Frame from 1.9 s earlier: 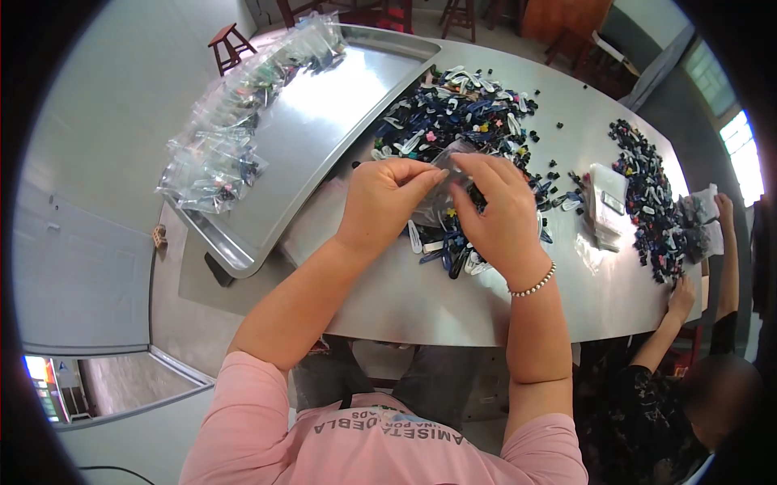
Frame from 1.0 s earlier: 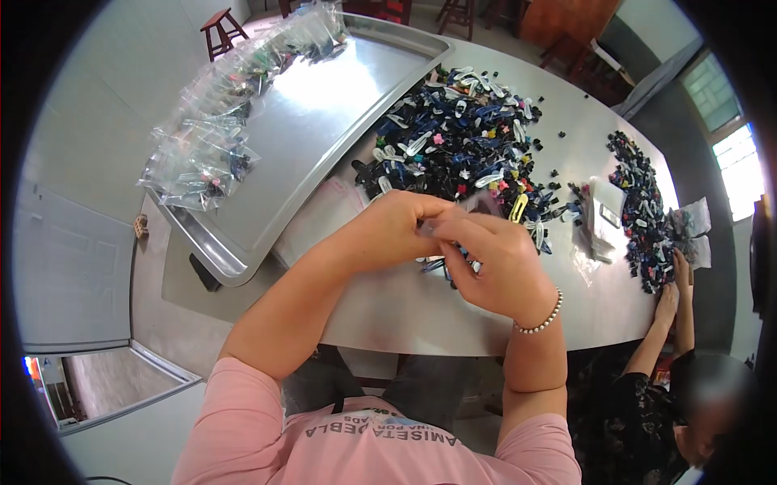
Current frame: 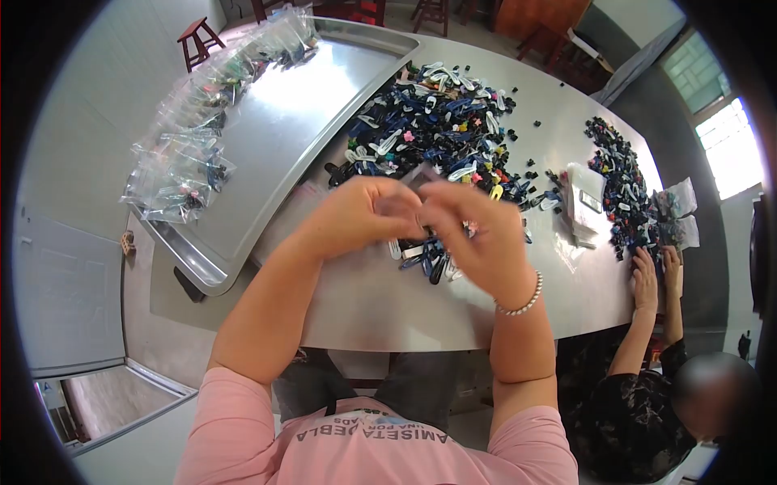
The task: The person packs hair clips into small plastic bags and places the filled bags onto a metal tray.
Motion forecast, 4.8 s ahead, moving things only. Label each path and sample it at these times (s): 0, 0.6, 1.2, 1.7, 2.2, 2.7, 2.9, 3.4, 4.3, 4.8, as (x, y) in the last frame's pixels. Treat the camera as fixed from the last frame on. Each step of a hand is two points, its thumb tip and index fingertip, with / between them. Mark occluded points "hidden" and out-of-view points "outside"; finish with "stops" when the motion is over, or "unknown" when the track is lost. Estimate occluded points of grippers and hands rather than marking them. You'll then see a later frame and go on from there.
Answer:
small clear zip bag: (418, 188) (404, 156) (414, 165) (422, 184) (398, 145) (403, 149) (406, 149) (406, 152) (406, 154) (426, 181)
small black claw clip: hidden hidden (465, 174) (432, 176) hidden hidden hidden hidden hidden hidden
dark blue snap hair clip: hidden hidden hidden hidden hidden hidden hidden hidden (420, 253) (443, 183)
left hand: (417, 234)/(419, 216) (402, 199)/(399, 184) (412, 209)/(405, 194) (428, 229)/(422, 214) (402, 185)/(401, 176) (410, 191)/(405, 181) (409, 192)/(405, 182) (412, 196)/(406, 184) (409, 197)/(405, 185) (423, 223)/(422, 202)
right hand: (433, 211)/(426, 192) (445, 216)/(433, 188) (470, 168)/(463, 160) (445, 186)/(439, 170) (433, 254)/(423, 239) (437, 245)/(434, 231) (432, 253)/(431, 234) (443, 226)/(442, 219) (438, 252)/(435, 247) (448, 187)/(450, 174)

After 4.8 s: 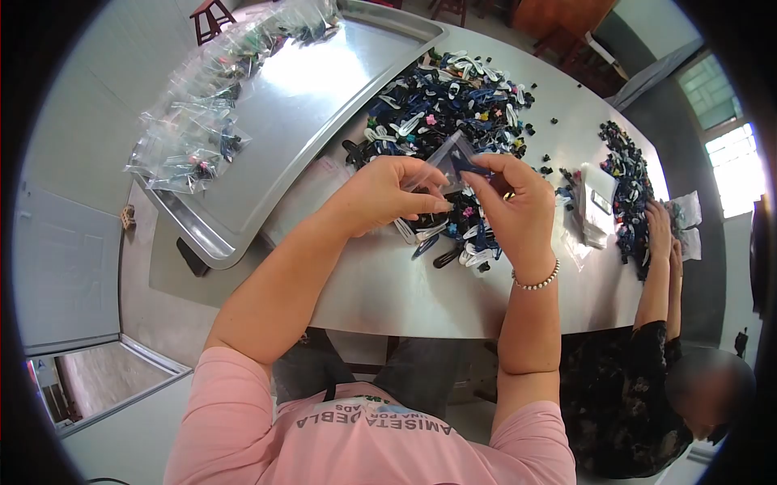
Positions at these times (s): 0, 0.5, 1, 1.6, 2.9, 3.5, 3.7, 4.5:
small clear zip bag: (447, 165) (449, 163) (443, 160) (216, 122) (233, 116) stops
dark blue snap hair clip: (469, 167) (456, 158) hidden hidden hidden hidden hidden hidden
left hand: (446, 206)/(443, 186) (455, 206)/(462, 184) (432, 170)/(427, 165) (202, 92)/(192, 93) (630, 430)/(644, 413) (632, 425)/(644, 405) (623, 436)/(634, 416) unknown
right hand: (474, 173)/(477, 159) (475, 168)/(471, 169) (486, 156)/(479, 160) (462, 170)/(464, 174) (445, 187)/(454, 187) (431, 199)/(439, 197) (432, 194)/(440, 192) (424, 198)/(433, 195)

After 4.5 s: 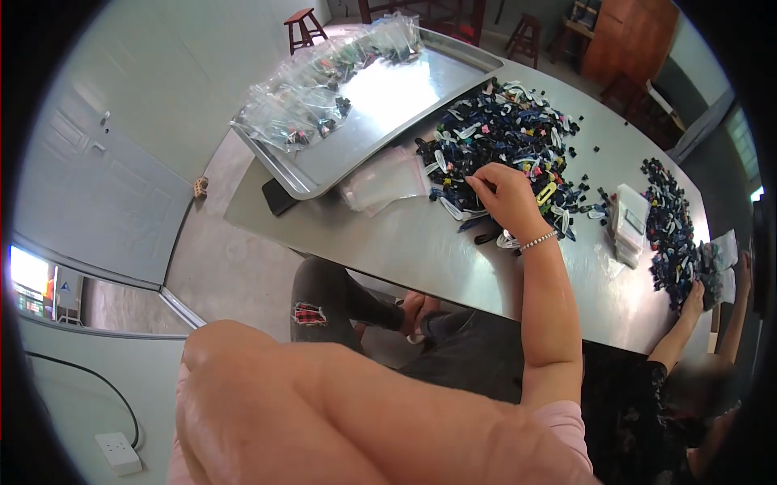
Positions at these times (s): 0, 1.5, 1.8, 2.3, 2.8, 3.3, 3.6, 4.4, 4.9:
right hand: (472, 180)/(479, 180) (466, 178)/(465, 174) (461, 177)/(463, 173) (465, 175)/(465, 171) (461, 173)/(462, 165) (545, 156)/(542, 149) (562, 160)/(557, 153) (546, 165)/(539, 160) (539, 165)/(535, 160)

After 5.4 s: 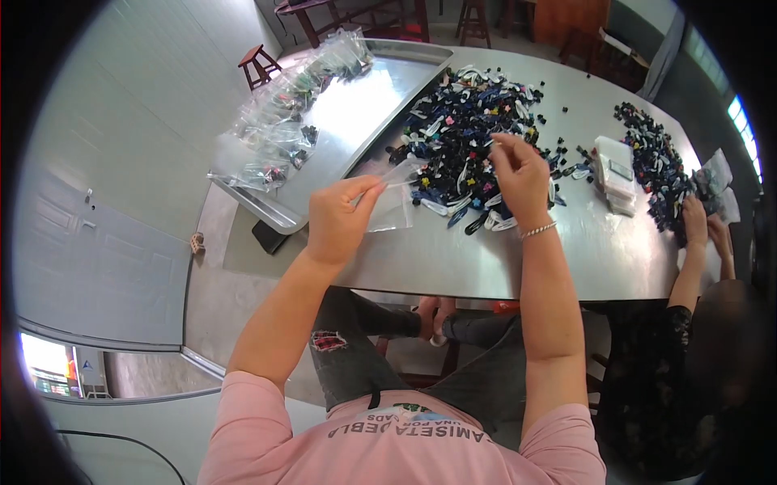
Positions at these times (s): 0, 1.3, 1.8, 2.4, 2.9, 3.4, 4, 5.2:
small clear zip bag: (391, 179) (455, 157) (467, 140) (466, 138) (436, 162) (431, 167) (429, 156) (442, 165)
left hand: (377, 187)/(376, 181) (439, 165)/(447, 162) (442, 172)/(446, 166) (430, 162)/(440, 153) (425, 180)/(441, 147) (430, 189)/(448, 149) (435, 184)/(441, 159) (440, 192)/(446, 167)
right hand: (495, 149)/(494, 138) (435, 171)/(427, 150) (453, 153)/(446, 143) (446, 147)/(438, 139) (423, 180)/(415, 171) (422, 191)/(408, 173) (502, 106)/(505, 98) (529, 144)/(528, 128)

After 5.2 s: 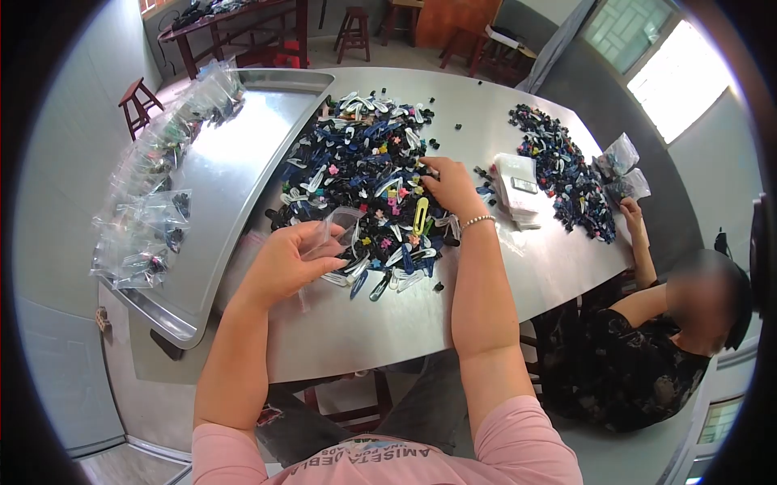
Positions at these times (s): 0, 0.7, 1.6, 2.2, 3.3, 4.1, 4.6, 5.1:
small clear zip bag: (334, 234) (331, 224) (335, 225) (295, 187) (310, 199) (333, 210) stops
small black claw clips: (427, 171) (425, 166) (326, 218) hidden hidden hidden hidden hidden
dark blue snap hair clip: hidden hidden hidden hidden (386, 195) (360, 194) (351, 187) (345, 224)
left hand: (337, 268)/(338, 234) (339, 260)/(341, 231) (351, 262)/(354, 244) (313, 221)/(314, 209) (325, 231)/(329, 219) (337, 250)/(341, 229) (343, 254)/(347, 231) (315, 225)/(315, 213)
right hand: (423, 178)/(422, 159) (426, 157)/(421, 149) (339, 228)/(329, 217) (395, 183)/(391, 175) (392, 182)/(394, 179) (360, 205)/(362, 196) (358, 201)/(354, 179) (348, 206)/(343, 205)

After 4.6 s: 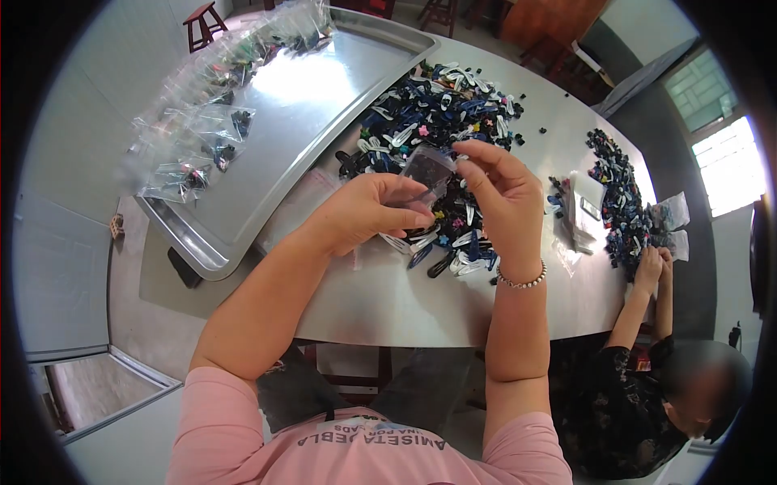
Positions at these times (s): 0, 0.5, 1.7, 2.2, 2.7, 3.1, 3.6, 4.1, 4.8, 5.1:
small clear zip bag: (425, 177) (428, 175) (194, 181) stops
small clear zip bag: (341, 247) (341, 247) (341, 247) (329, 230) (342, 255) (341, 258) (342, 248) (344, 258) (354, 257) (346, 248)
dark blue snap hair clip: (452, 155) (428, 190) (207, 185) stops
left hand: (425, 221)/(429, 199) (405, 182)/(403, 170) (286, 252)/(284, 226) (327, 253)/(326, 236) (330, 250)/(328, 242) (333, 281)/(333, 260) (327, 271)/(331, 259) (331, 276)/(327, 264) (334, 266)/(333, 261) (339, 267)/(336, 255)
right hand: (458, 172)/(460, 148) (441, 173)/(434, 170) (438, 171)/(430, 166) (434, 176)/(429, 170) (431, 182)/(425, 175) (425, 186)/(422, 180) (422, 190)/(419, 184) (419, 192)/(416, 185) (381, 261)/(371, 249) (381, 255)/(377, 249)

